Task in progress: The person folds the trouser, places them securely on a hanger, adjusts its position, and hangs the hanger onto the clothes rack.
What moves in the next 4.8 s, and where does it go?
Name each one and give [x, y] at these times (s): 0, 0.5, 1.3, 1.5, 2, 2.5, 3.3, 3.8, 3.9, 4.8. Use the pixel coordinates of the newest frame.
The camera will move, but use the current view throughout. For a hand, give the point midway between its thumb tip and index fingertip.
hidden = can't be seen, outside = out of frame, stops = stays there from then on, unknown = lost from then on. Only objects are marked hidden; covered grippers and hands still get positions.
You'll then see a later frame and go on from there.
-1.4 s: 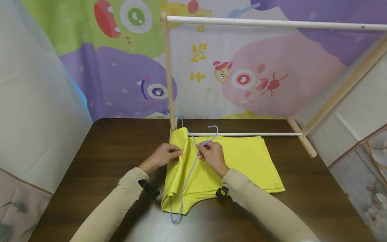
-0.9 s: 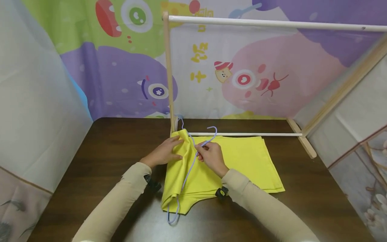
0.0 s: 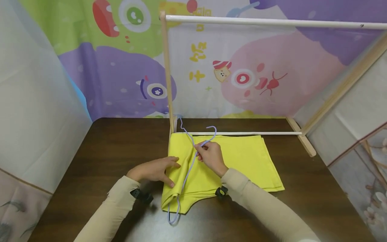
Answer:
left hand: [177, 172] [179, 174] [183, 177] [182, 175] [188, 177] [190, 184] [194, 176] [192, 177] [193, 179] [179, 152]

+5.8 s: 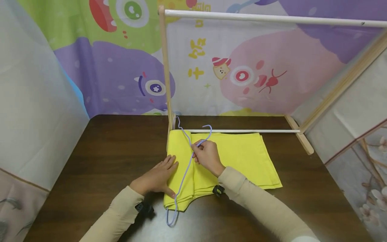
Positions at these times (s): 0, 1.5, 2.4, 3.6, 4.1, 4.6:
lavender wire hanger: [193, 155] [176, 154] [168, 155] [149, 160] stops
left hand: [176, 176] [176, 157] [171, 153] [152, 153] stops
right hand: [190, 145] [176, 145] [176, 149] [190, 148] [190, 151] [187, 155]

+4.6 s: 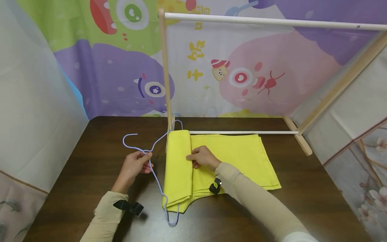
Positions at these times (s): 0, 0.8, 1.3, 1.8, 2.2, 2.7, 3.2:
yellow trousers: [228, 157] [227, 157] [227, 154] [210, 165] [207, 162] [207, 153] hidden
right hand: [186, 156] [183, 157] [182, 148] [188, 139] [182, 130] [191, 116] unknown

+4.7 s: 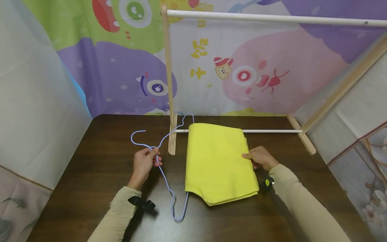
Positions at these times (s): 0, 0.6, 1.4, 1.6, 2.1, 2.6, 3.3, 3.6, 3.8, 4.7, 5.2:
right hand: [240, 156] [244, 171] [227, 139] [219, 144] [226, 150] [221, 141] [227, 147] [231, 155] [232, 163] stops

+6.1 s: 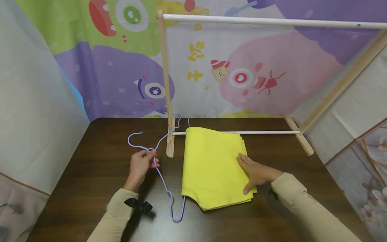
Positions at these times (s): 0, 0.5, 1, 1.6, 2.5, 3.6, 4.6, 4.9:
lavender wire hanger: [154, 160] [155, 160] [155, 159] [155, 160] [156, 159] [161, 156] [183, 155] [188, 155]
left hand: [156, 152] [156, 152] [157, 151] [156, 149] [156, 147] [161, 147] [184, 143] [188, 144]

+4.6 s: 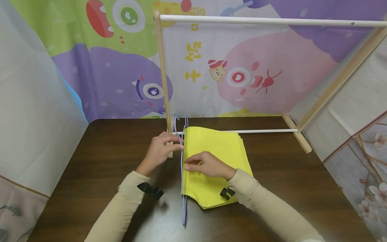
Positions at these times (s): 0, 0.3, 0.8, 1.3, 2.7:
left hand: [182, 143] [187, 143] [181, 138] [182, 133] unknown

